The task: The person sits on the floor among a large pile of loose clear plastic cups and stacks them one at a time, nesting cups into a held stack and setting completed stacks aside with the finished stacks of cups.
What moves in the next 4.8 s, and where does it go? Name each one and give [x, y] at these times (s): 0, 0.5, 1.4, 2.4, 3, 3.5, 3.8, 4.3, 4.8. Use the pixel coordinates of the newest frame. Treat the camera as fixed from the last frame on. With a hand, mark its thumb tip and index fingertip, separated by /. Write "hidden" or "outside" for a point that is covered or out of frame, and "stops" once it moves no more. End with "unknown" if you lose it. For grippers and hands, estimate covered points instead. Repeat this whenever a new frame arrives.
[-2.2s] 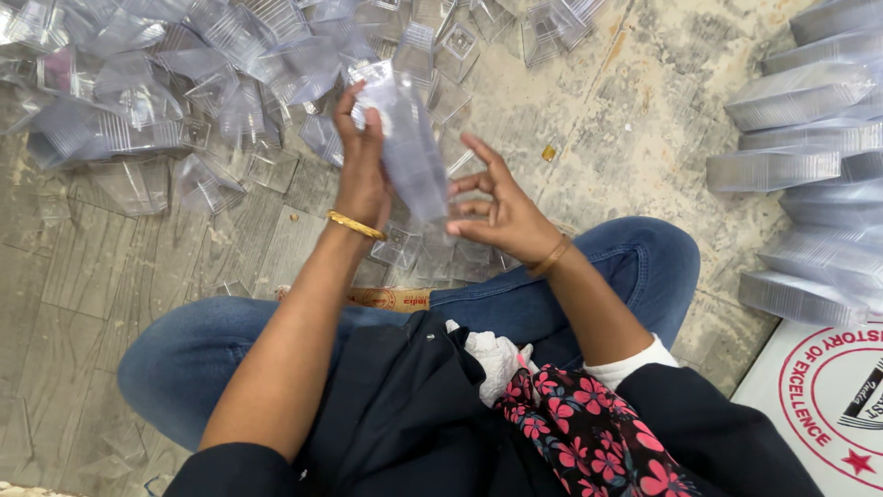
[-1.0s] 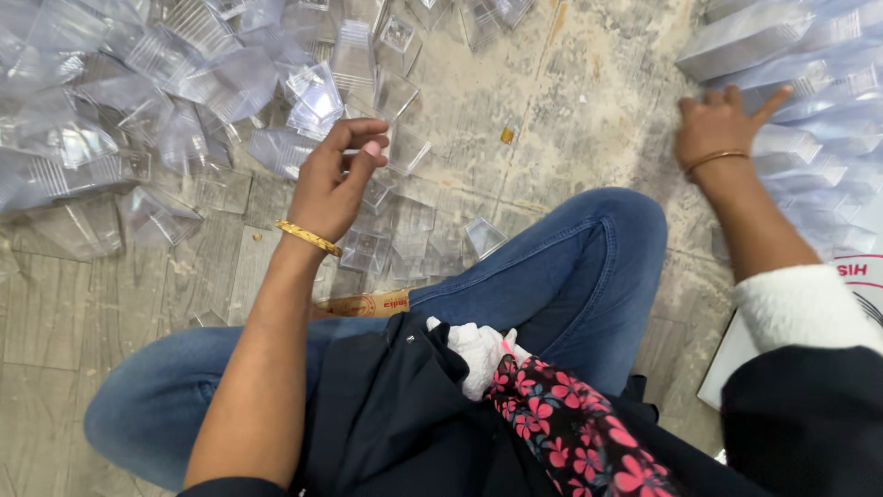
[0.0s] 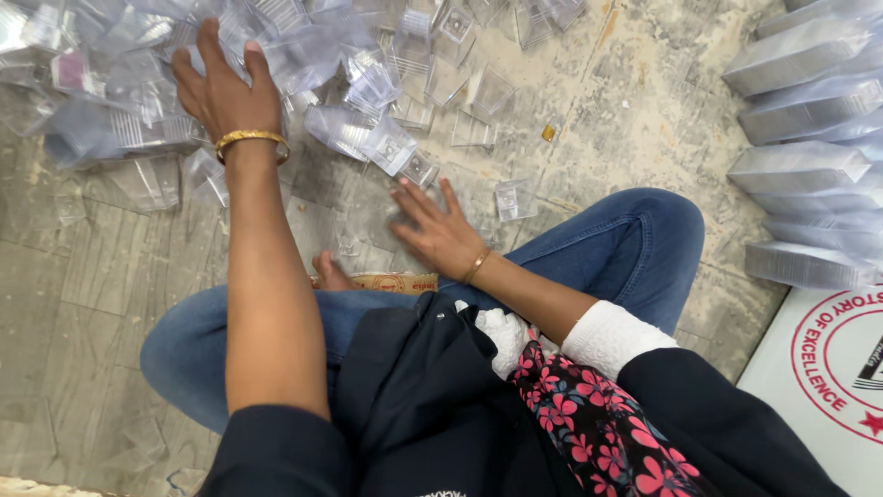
tall stack of clear cups: hidden hidden hidden hidden hidden [463, 168] [429, 125] [447, 154] [420, 136]
left hand: [260, 41]/[215, 10] [409, 126]/[395, 82] outside [405, 58]/outside [370, 96]/[365, 71] [477, 180]/[474, 115] [424, 114]/[421, 69] [439, 138]/[462, 120] [392, 103]/[423, 105]
right hand: [411, 246]/[393, 221] [525, 124]/[534, 98] outside [493, 21]/outside [497, 121]/[500, 107] [500, 151]/[489, 152] [494, 163]/[503, 158] [490, 137]/[472, 136] [489, 164]/[487, 153]

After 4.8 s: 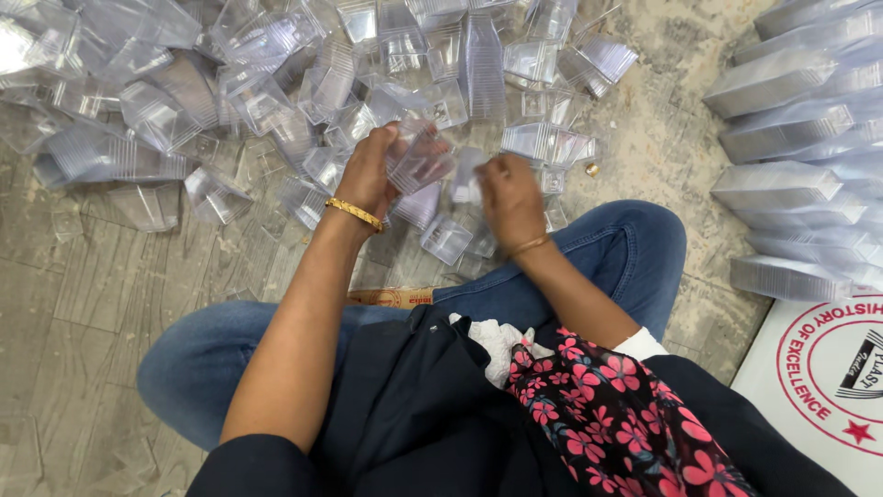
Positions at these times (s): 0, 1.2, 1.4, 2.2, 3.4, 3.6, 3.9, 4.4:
tall stack of clear cups: [417, 156] [438, 188] [435, 184] [442, 191] [424, 177] [424, 179] [426, 181] [420, 175]
short stack of clear cups: hidden hidden hidden hidden [530, 105] [539, 103] [556, 92] [567, 106]
left hand: [390, 124]/[420, 126] [437, 145]/[451, 152] [435, 144]/[441, 146] [444, 154]/[443, 157] [398, 120]/[424, 132] [400, 120]/[425, 132] [406, 123]/[427, 135] [409, 118]/[415, 125]
right hand: [483, 182]/[481, 172] [602, 107]/[605, 100] [601, 126]/[611, 126] [534, 145]/[556, 131] [556, 91]/[552, 82] [569, 87]/[566, 79] [581, 83]/[583, 74] [576, 102]/[577, 94]

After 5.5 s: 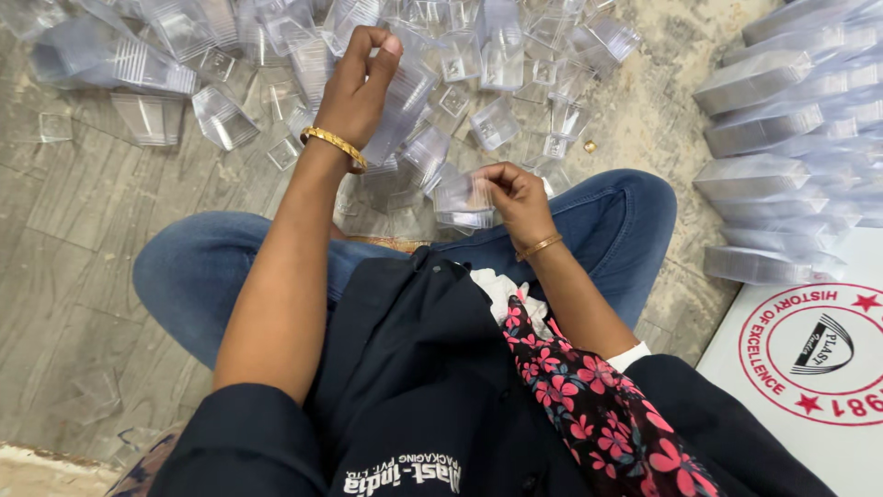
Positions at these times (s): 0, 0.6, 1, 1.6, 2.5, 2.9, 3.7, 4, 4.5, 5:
tall stack of clear cups: [400, 108] [400, 111] [398, 111] [397, 111] [414, 165] [450, 192] [423, 134] [418, 126] [429, 122] [425, 169]
short stack of clear cups: [464, 200] [456, 216] [424, 224] hidden hidden hidden hidden hidden hidden hidden
short stack of clear cups: [426, 149] [426, 149] [426, 149] [428, 151] [515, 166] [485, 176] hidden hidden hidden hidden
left hand: [393, 45]/[389, 50] [396, 45]/[391, 51] [397, 45]/[391, 48] [394, 43]/[390, 48] [440, 116]/[433, 113] [464, 156]/[476, 131] [400, 79]/[423, 96] [381, 74]/[406, 84] [384, 80]/[398, 72] [433, 122]/[429, 124]
right hand: [480, 184]/[475, 178] [471, 198]/[473, 192] [425, 206]/[427, 200] [406, 194]/[401, 189] [537, 154]/[538, 145] [488, 163]/[481, 152] [559, 116]/[578, 83] [578, 126]/[611, 90] [459, 167]/[454, 164] [518, 135]/[513, 137]

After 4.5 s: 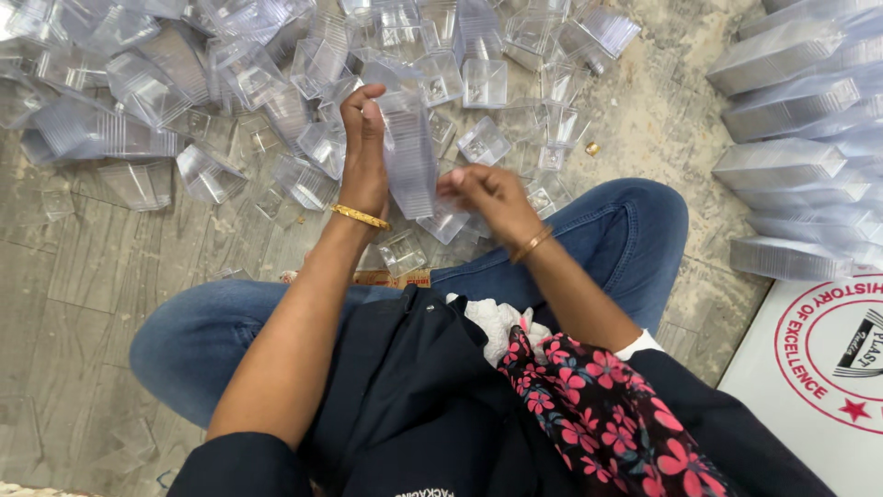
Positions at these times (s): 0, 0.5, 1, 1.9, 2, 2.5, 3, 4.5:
tall stack of clear cups: [408, 155] [413, 197] [421, 182] [731, 176] [741, 162] [778, 114] stops
short stack of clear cups: [484, 142] [503, 141] hidden hidden hidden hidden hidden hidden
left hand: [364, 107]/[381, 91] [422, 138]/[421, 138] [398, 119]/[439, 125] [366, 131]/[372, 138] [357, 146]/[360, 156] [326, 213]/[258, 127] [365, 178]/[312, 93] [374, 204]/[375, 193]
right hand: [458, 176]/[453, 173] [518, 131]/[513, 134] [509, 137]/[495, 107] [734, 146]/[750, 153] [743, 132]/[757, 146] [591, 153]/[637, 103] [453, 251]/[418, 202] [486, 140]/[491, 108]

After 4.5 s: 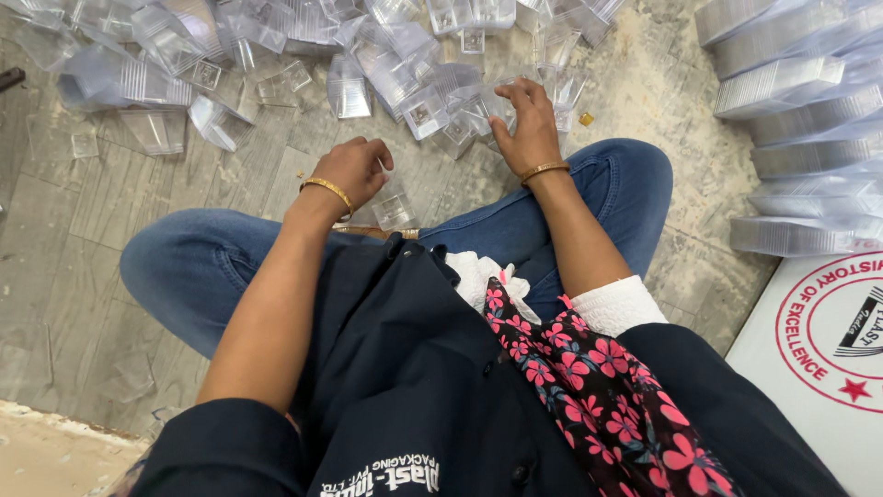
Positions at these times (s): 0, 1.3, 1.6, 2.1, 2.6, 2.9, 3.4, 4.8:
tall stack of clear cups: hidden hidden [450, 161] [412, 132] [400, 132] [428, 139] [410, 135] [254, 99]
left hand: [382, 179]/[383, 168] [399, 143]/[399, 121] [458, 167]/[456, 119] [426, 118]/[423, 103] [403, 99]/[402, 107] [422, 117]/[422, 99] [404, 96]/[412, 103] [190, 52]/[229, 67]
right hand: [493, 122]/[499, 90] [516, 109]/[519, 96] [482, 143]/[474, 136] [496, 127]/[515, 111] [532, 89]/[537, 73] [483, 102]/[489, 94] [473, 97]/[471, 96] [540, 113]/[538, 107]

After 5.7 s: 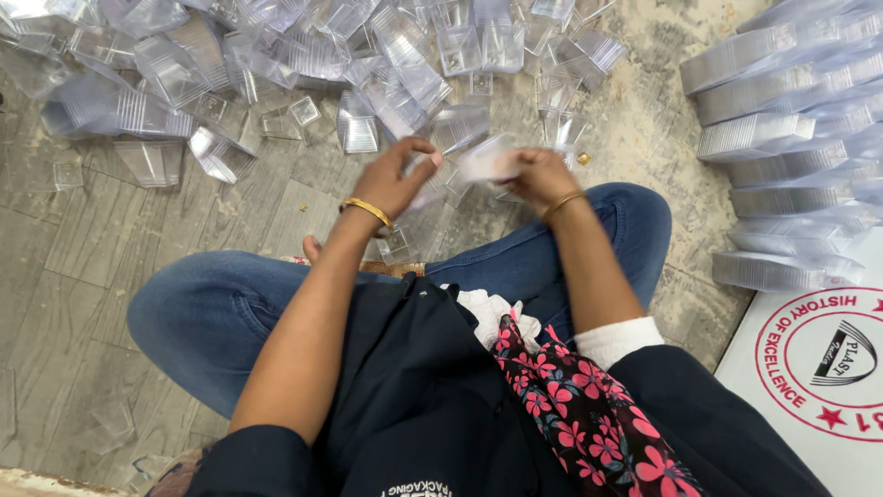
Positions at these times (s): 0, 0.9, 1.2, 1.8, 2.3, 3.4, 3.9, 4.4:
tall stack of clear cups: [425, 186] [415, 186] [425, 195] [432, 189] [428, 193] [443, 210] [427, 191] [438, 207]
short stack of clear cups: [459, 127] [508, 143] [510, 149] hidden hidden hidden hidden hidden
short stack of clear cups: [592, 58] [592, 58] [592, 58] [592, 58] [554, 99] hidden hidden hidden
short stack of clear cups: hidden hidden hidden hidden hidden hidden [521, 150] [499, 164]
left hand: [441, 162]/[431, 151] [414, 134]/[410, 142] [433, 155]/[425, 155] [431, 150]/[435, 148] [424, 149]/[428, 149] [454, 179]/[455, 158] [423, 137]/[419, 139] [445, 161]/[443, 151]
right hand: [506, 169]/[495, 163] [536, 133]/[536, 131] [529, 150]/[525, 145] [620, 82]/[611, 51] [562, 88]/[566, 77] [508, 157]/[507, 151] [543, 133]/[542, 127] [513, 156]/[505, 158]

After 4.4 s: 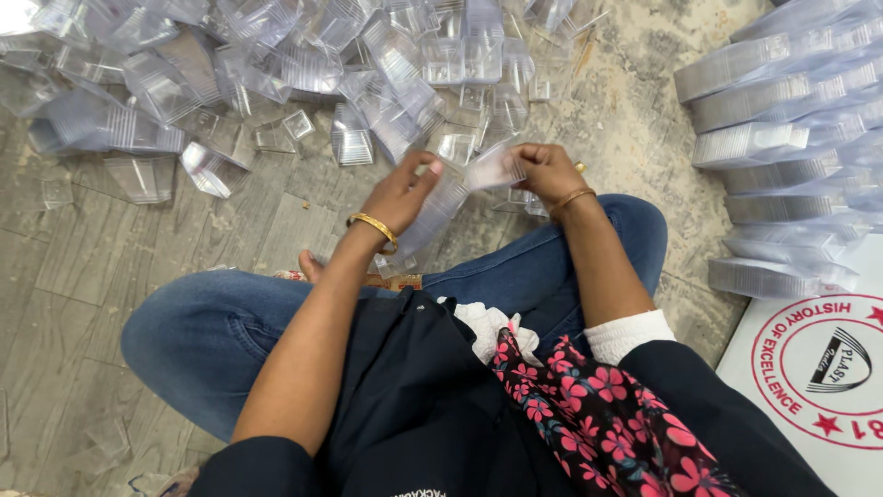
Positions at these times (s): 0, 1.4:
tall stack of clear cups: [433, 214] [400, 164]
left hand: [439, 169]/[437, 157] [342, 122]/[385, 99]
right hand: [507, 160]/[499, 162] [434, 216]/[458, 145]

